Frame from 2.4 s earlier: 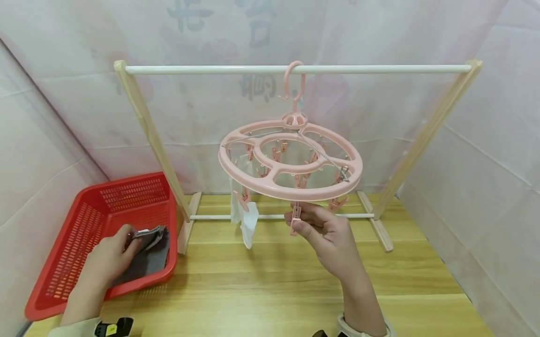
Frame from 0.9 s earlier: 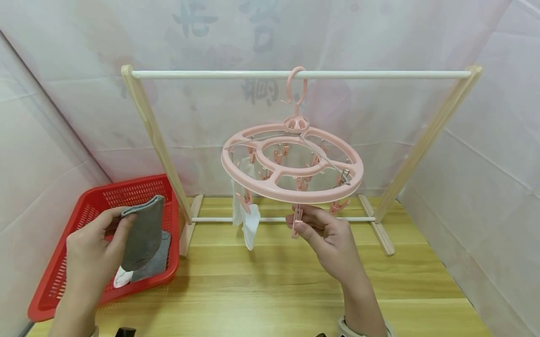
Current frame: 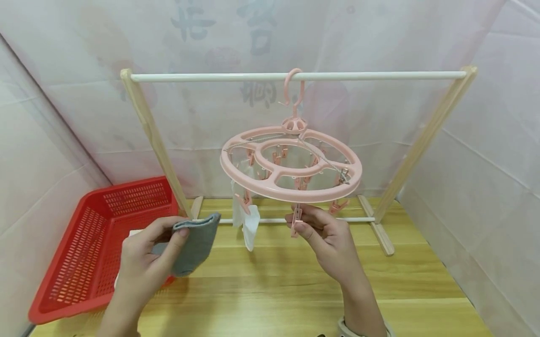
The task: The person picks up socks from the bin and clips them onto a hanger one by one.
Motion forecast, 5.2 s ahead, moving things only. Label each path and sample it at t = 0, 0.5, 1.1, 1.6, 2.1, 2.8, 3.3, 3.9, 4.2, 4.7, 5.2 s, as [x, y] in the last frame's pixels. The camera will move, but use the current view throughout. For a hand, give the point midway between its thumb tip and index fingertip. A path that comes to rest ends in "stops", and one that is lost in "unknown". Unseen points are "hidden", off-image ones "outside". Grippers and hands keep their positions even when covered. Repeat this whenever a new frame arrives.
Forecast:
gray sock: [195, 243] [229, 245] [253, 244] [268, 244] [270, 243] [283, 252] [284, 252] stops
left hand: [194, 229] [230, 233] [258, 233] [275, 234] [278, 235] [292, 240] [294, 238] [295, 236] [291, 233] [293, 203] [293, 195]

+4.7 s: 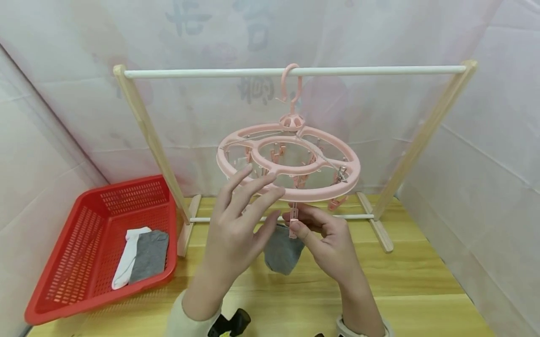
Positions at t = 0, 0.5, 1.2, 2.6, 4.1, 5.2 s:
left hand: [289, 202] [290, 193] [274, 194] [293, 205] [284, 194] [223, 202]
right hand: [300, 216] [294, 220] [331, 214] [331, 202] [299, 218] [301, 222]

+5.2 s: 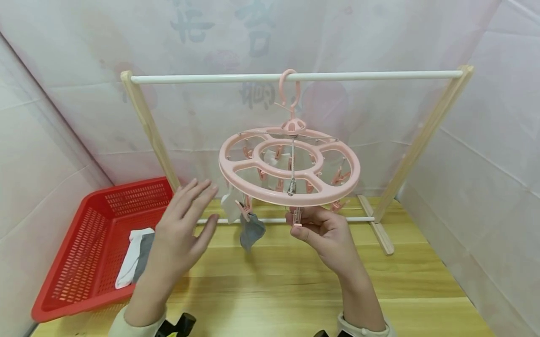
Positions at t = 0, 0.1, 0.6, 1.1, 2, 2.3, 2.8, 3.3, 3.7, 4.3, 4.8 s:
gray sock: [144, 255] [144, 255] [144, 255] [144, 255] [158, 254] [156, 252] [155, 247] [162, 232] [176, 234] [209, 248] [241, 252]
left hand: [224, 203] [211, 205] [167, 224] [162, 240] [168, 249] [165, 243] [159, 229] [159, 215] [172, 214] [211, 230] [244, 239]

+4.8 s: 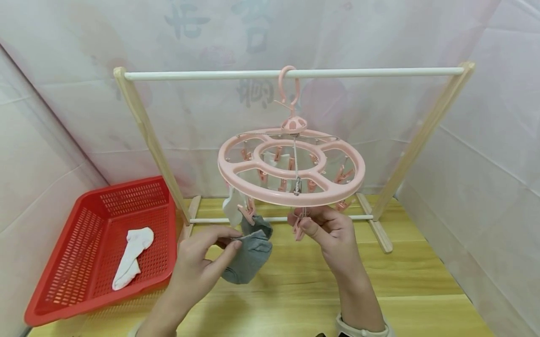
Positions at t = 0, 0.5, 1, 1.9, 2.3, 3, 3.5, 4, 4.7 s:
gray sock: [248, 257] [274, 257] [287, 255] [291, 254] [290, 254] [289, 248] stops
left hand: [247, 242] [279, 245] [296, 242] [298, 236] [291, 228] [289, 198] [283, 191] [277, 193] [268, 195]
right hand: [308, 217] [309, 216] [309, 217] [306, 216] [304, 216] [297, 220] [295, 223] [333, 208] [347, 190]

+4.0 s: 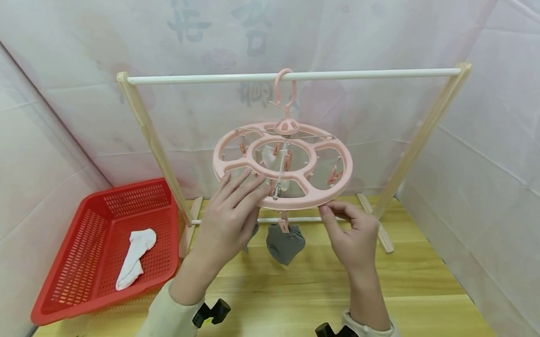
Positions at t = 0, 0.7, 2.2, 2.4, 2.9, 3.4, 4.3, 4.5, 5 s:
left hand: [274, 194] [265, 196] [300, 204] [298, 204] [291, 200] stops
right hand: [330, 209] [344, 191] [317, 206] [319, 206] [338, 212] [304, 218] [302, 221] stops

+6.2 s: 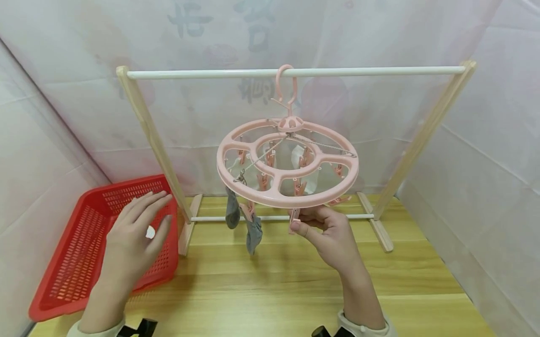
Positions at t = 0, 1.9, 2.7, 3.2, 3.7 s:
white sock: [150, 232] [154, 255] [144, 248] [143, 238] hidden

